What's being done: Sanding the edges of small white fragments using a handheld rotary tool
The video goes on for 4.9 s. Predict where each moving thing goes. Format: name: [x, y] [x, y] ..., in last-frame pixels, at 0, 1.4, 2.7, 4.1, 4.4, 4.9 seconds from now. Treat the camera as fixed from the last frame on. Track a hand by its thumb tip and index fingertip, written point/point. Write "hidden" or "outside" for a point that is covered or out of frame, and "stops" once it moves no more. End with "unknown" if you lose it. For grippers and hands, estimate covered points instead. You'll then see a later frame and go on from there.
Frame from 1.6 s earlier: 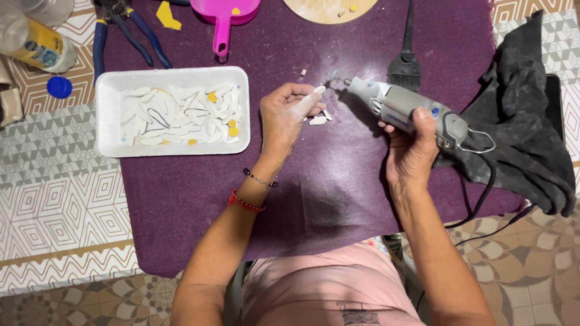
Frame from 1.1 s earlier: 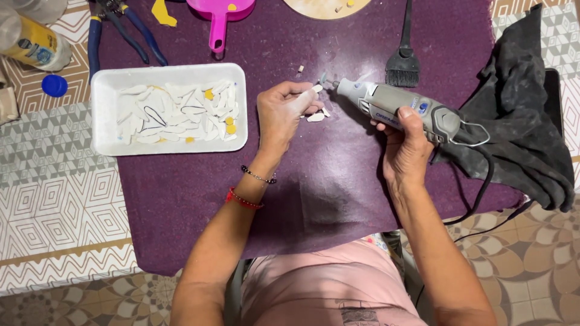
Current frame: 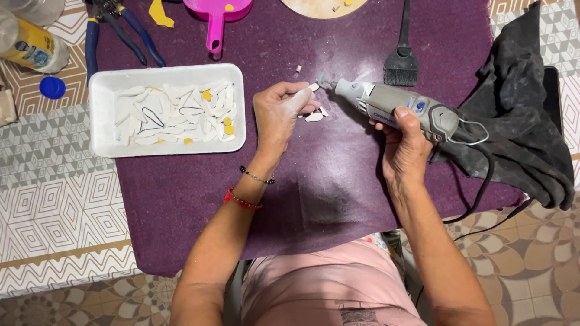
left hand: [311, 92]/[309, 84] [313, 93]/[312, 86] [314, 88]/[297, 70] [311, 97]/[281, 52] stops
right hand: [398, 107]/[396, 110] [395, 106]/[395, 109] [419, 106]/[410, 102] [402, 109]/[396, 102] stops

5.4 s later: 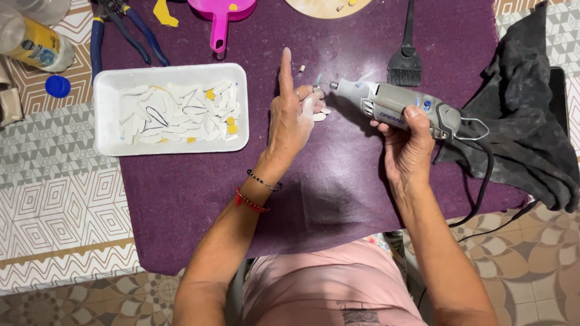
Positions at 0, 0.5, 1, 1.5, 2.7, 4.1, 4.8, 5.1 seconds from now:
gray Dremel rotary tool: [400, 107] [401, 107] [407, 101] [408, 100] stops
small white fragment: [316, 89] [317, 87] [313, 85] [303, 109] hidden [325, 95] [319, 92] [310, 84]
left hand: [315, 97]/[286, 52] [319, 95]/[287, 52] [319, 100]/[316, 68] [292, 73]/[294, 64] [312, 111]/[311, 110] [319, 105]/[322, 97] [323, 99]/[318, 83] [304, 83]/[304, 76]
right hand: [407, 110]/[401, 103] [407, 108]/[402, 103] [419, 101]/[413, 103] [421, 99]/[417, 102] [424, 99]/[417, 101] [425, 99]/[417, 99] stops

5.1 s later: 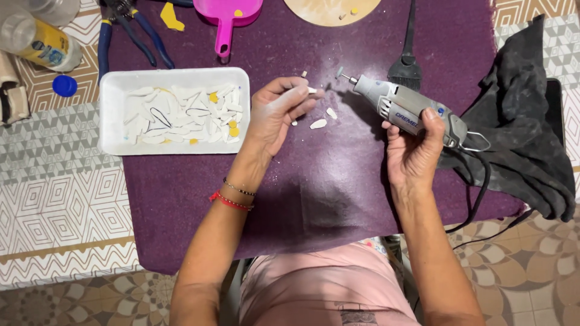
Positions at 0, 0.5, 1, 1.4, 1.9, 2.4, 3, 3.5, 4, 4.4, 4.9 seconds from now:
gray Dremel rotary tool: [411, 108] [410, 108] [409, 111] [408, 110] [402, 112] [404, 112] [404, 111] [406, 112] [396, 115] stops
small white fragment: [312, 91] [314, 88] [310, 89] [309, 88] [317, 97] [315, 90] [311, 98] stops
left hand: [306, 89]/[306, 82] [314, 96]/[314, 81] [310, 97]/[314, 80] [309, 94]/[307, 84] [313, 98]/[313, 96] [312, 98]/[316, 76] [308, 104]/[316, 89] [318, 98]/[315, 92] [315, 104]/[309, 97] stops
right hand: [427, 107]/[416, 107] [428, 105]/[418, 107] [429, 106]/[419, 108] [426, 107]/[417, 110] [414, 111]/[409, 112] [419, 112]/[410, 110] [420, 110]/[411, 109] [419, 114]/[411, 110] [403, 116]/[398, 113] [399, 118]/[394, 115] [399, 119]/[395, 117]

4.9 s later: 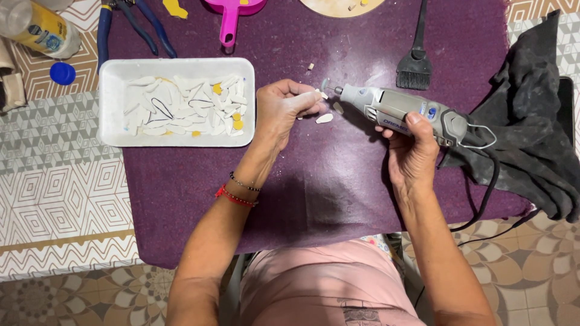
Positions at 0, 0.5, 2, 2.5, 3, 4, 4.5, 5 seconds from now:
gray Dremel rotary tool: [403, 111] [404, 111] [403, 112] [404, 112] [406, 112] [414, 108] stops
left hand: [321, 95]/[316, 91] [320, 94]/[314, 90] [324, 99]/[319, 92] [321, 97]/[316, 90] [316, 92]/[311, 86] [320, 89]/[318, 76] [321, 91]/[317, 89] [311, 74]/[322, 85]
right hand: [409, 115]/[404, 113] [409, 115]/[405, 113] [408, 116]/[402, 112] [409, 116]/[403, 111] [410, 116]/[405, 112] [426, 109]/[419, 106] stops

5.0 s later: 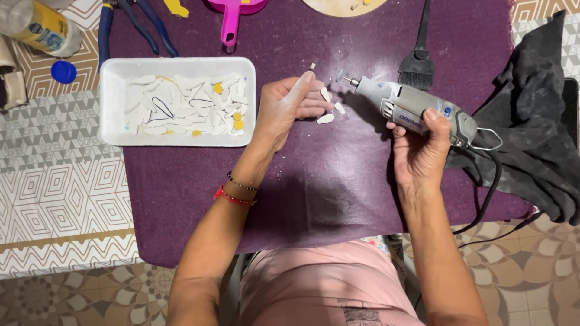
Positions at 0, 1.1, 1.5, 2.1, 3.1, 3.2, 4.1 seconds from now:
gray Dremel rotary tool: [416, 108] [406, 112] stops
left hand: [312, 74]/[324, 85] [320, 98]/[319, 90] [317, 98]/[316, 92] [315, 98]/[314, 93] [312, 98]/[312, 92] [312, 98]/[311, 92] [314, 98]/[315, 88]
right hand: [428, 110]/[421, 104] [412, 114]/[407, 109] [411, 117]/[405, 111] [412, 118]/[405, 111] [413, 118]/[406, 110] [414, 118]/[406, 110] [411, 113]/[409, 113]

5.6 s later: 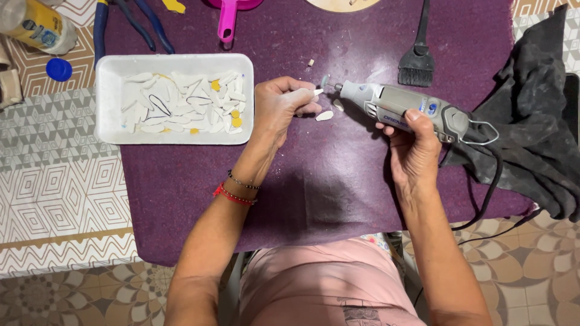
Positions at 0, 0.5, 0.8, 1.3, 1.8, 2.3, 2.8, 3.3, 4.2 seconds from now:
right hand: [407, 113]/[404, 110] [406, 114]/[403, 111] [406, 114]/[403, 109] [406, 114]/[403, 109] [407, 113]/[403, 110] [406, 113]/[405, 109] [423, 106]/[417, 102] [422, 107]/[416, 103] [409, 114]/[405, 107]

